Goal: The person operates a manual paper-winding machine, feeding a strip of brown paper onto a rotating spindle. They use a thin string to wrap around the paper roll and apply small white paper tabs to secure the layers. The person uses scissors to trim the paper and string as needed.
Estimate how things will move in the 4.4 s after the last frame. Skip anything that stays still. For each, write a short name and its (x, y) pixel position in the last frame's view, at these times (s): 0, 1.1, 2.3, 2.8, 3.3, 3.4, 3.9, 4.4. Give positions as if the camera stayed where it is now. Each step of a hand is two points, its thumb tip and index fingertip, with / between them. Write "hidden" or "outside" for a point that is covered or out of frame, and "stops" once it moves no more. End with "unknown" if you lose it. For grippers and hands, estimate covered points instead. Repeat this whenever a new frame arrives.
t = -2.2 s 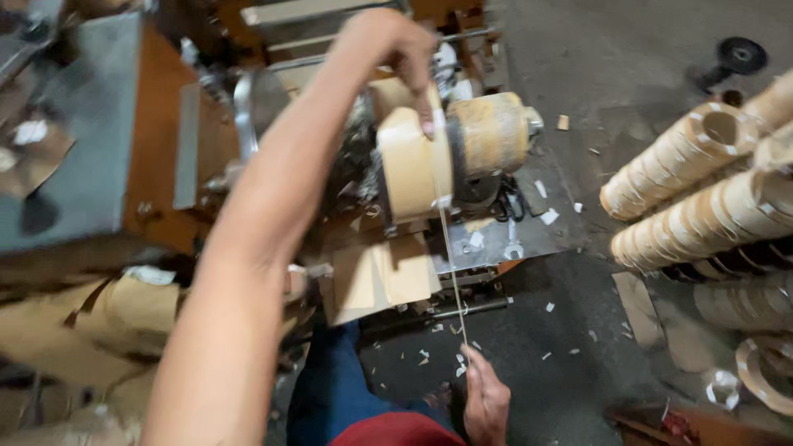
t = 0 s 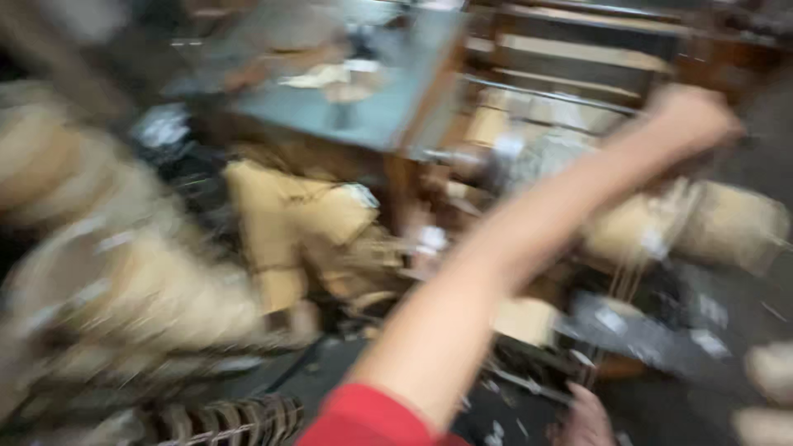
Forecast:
brown paper roll on spindle: (634, 225) (656, 196) (637, 206) (638, 208) (642, 206) (644, 217) (629, 224) (629, 224)
metal handwheel disc: hidden (508, 153) (502, 130) (493, 177) (494, 148) (497, 154) (490, 176) (492, 173)
thin string: (613, 316) (616, 326) (607, 344) (618, 339) (621, 332) (621, 347) (616, 355) (616, 355)
left hand: (740, 136)/(727, 128) (611, 222)/(691, 197) (501, 147)/(515, 104) (521, 112)/(533, 85) (501, 148)/(515, 109) (510, 148)/(522, 127) (492, 203)/(480, 169) (455, 255)/(458, 241)
right hand: (589, 411)/(587, 395) (593, 419)/(575, 396) (580, 442)/(564, 422) (597, 420)/(579, 400) (603, 421)/(587, 398) (600, 427)/(585, 409) (605, 390)/(576, 375) (545, 334)/(547, 334)

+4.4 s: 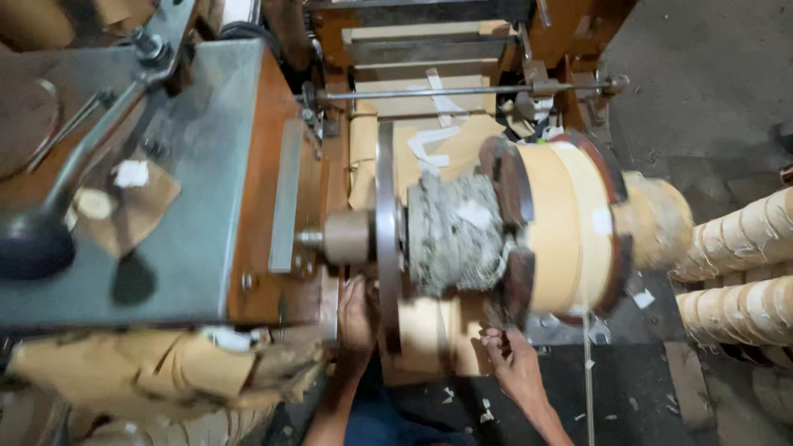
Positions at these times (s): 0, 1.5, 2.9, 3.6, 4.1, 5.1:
white tape strip: hidden hidden (500, 418) (478, 414) (488, 418) (492, 413)
small white tab: hidden hidden hidden (500, 423) (512, 412) (513, 407)
left hand: (377, 301)/(374, 284) (367, 276)/(368, 269) (502, 424)/(505, 406) (486, 431)/(491, 417) (486, 413)/(487, 427) (514, 432)/(499, 409)
right hand: (494, 341)/(495, 336) (493, 406)/(490, 399) (519, 418)/(516, 407) (512, 402)/(521, 399) (524, 428)/(537, 407) (519, 407)/(540, 379)

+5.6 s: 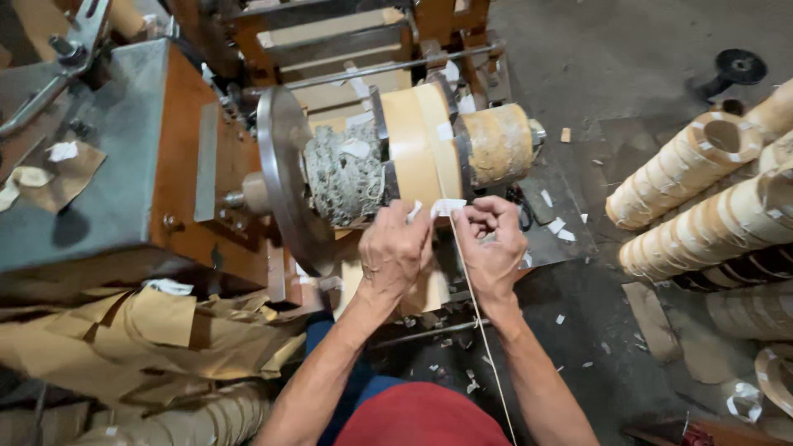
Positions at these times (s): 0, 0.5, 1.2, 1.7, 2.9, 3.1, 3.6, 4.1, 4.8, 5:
brown paper roll on spindle: (421, 146) (422, 146) (426, 156) (428, 160) (422, 189) stops
metal handwheel disc: (292, 180) (293, 179) (294, 180) (288, 173) (295, 196) stops
thin string: (471, 291) (464, 247) (479, 279) (463, 260) (476, 285) stops
white tape strip: (414, 211) (358, 154) (375, 119) (381, 90) (442, 323) (442, 325) (407, 332) (425, 321) (421, 333) (421, 334)
small white tab: (447, 207) (442, 170) (433, 127) (425, 103) hidden hidden hidden hidden hidden hidden
left hand: (427, 223)/(424, 216) (428, 179)/(385, 140) (419, 133)/(369, 96) (408, 107)/(363, 69) (449, 342)/(445, 310) (444, 340)/(444, 328) (407, 316)/(409, 304) (436, 321)/(443, 321) (439, 331)/(446, 321) (439, 328)/(444, 321)
right hand: (460, 214)/(480, 205) (487, 302)/(472, 290) (511, 355)/(500, 332) (480, 315)/(473, 300) (448, 323)/(452, 318) (447, 328)/(451, 315) (452, 320)/(455, 308) (451, 332)/(456, 312) (454, 320)/(471, 302) (453, 322)/(471, 303)

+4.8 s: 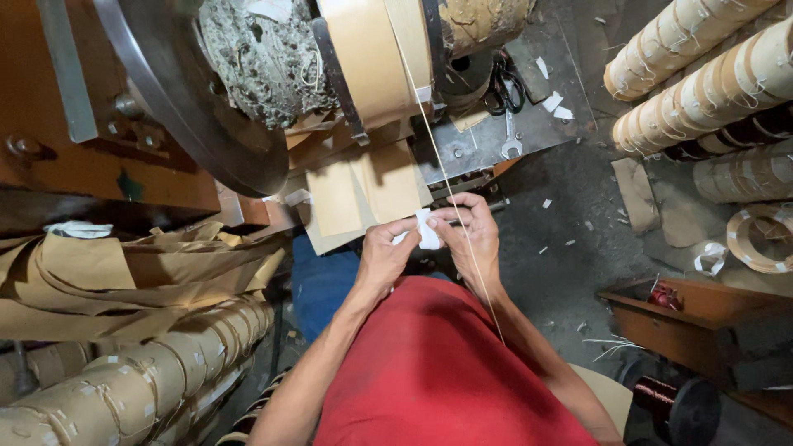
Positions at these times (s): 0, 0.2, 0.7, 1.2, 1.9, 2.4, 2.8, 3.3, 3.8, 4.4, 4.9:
brown paper roll on spindle: (378, 59) (378, 59) (378, 59) outside (376, 8) (384, 31) (354, 12) stops
metal handwheel disc: (188, 93) (188, 93) (188, 93) (168, 55) (177, 60) (163, 53) (163, 65) stops
thin string: (446, 183) (446, 183) (446, 183) (414, 117) (421, 134) (431, 159) (432, 164) (438, 158) stops
white tape strip: (399, 238) (398, 240) (375, 183) outside outside outside (321, 180) (384, 226) (408, 218) (356, 214) (384, 266)
small white tab: (428, 230) (429, 231) (416, 163) (385, 9) outside hidden hidden hidden hidden hidden hidden
small white tab: hidden hidden hidden hidden hidden hidden hidden hidden hidden (419, 208) (402, 225)
left hand: (418, 234)/(426, 222) (417, 232)/(423, 223) (401, 170)/(401, 168) (374, 14)/outside outside outside (260, 132)/(260, 113) (329, 181)/(405, 170) (415, 236)/(406, 209) (367, 211)/(367, 201) (399, 209)/(408, 212)
right hand: (434, 221)/(452, 198) (433, 223)/(452, 199) (432, 162)/(451, 131) (442, 187)/(433, 164) (453, 199)/(445, 172) (463, 234)/(451, 219) (460, 233)/(451, 220) (435, 193)/(431, 172) (416, 215)/(427, 201) (426, 213)/(436, 198) (413, 237)/(421, 214)

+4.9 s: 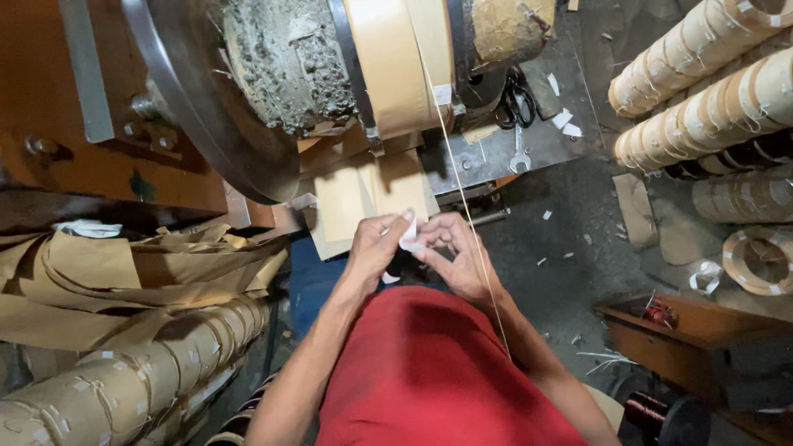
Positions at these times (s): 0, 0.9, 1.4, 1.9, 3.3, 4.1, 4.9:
brown paper roll on spindle: (400, 64) (400, 64) (400, 64) (400, 64) (405, 21) (402, 11) (394, 23)
metal handwheel disc: (208, 99) (208, 99) (208, 99) (208, 99) (198, 60) (184, 34) (182, 6)
thin string: (460, 186) (460, 186) (460, 186) (447, 178) (449, 179) (454, 226) (456, 240)
white tape strip: (390, 275) (401, 226) (381, 105) (379, 119) hidden hidden hidden
small white tab: (410, 235) (427, 229) (429, 176) (432, 95) outside hidden hidden
left hand: (408, 220)/(416, 222) (431, 223)/(431, 225) (411, 98)/(405, 86) (412, 115)/(406, 106) (389, 3)/outside outside (183, 25)/(138, 2)
right hand: (421, 248)/(430, 226) (442, 210)/(448, 184) (432, 61)/(420, 16) (469, 253)/(461, 229) (461, 243)/(442, 226) (471, 260)/(451, 237) (472, 262)/(454, 248)

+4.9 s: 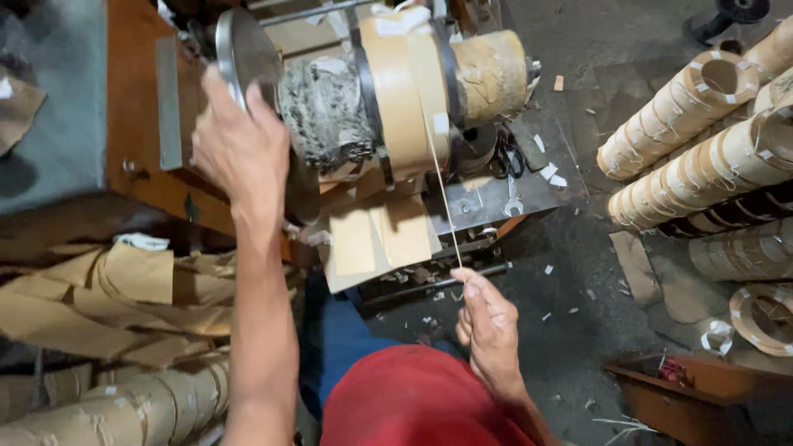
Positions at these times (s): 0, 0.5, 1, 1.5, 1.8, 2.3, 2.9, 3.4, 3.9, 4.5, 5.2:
metal handwheel disc: (252, 81) (247, 94) (268, 128) (268, 128) (268, 128) (254, 95) (260, 91) (262, 97) (257, 93) stops
thin string: (447, 217) (428, 183) (453, 207) (454, 217) (454, 217) (454, 217) (454, 217) (454, 217) (454, 217) (461, 234) (452, 220)
left hand: (252, 93)/(224, 77) (269, 137)/(227, 116) (167, 9)/(198, 52) outside outside (264, 91)/(210, 26) (271, 78)/(225, 17) (274, 82)/(222, 24) (268, 80)/(220, 27) (265, 96)/(216, 37) (268, 123)/(225, 63)
right hand: (471, 289)/(455, 277) (468, 272)/(448, 267) (457, 276)/(446, 279) (450, 254)/(446, 258) (453, 271)/(449, 273) (515, 127)/(525, 103) (530, 98)/(530, 85) (409, 49)/(409, 47) (451, 201)/(456, 174) (476, 298)/(460, 301) (480, 311)/(468, 288)

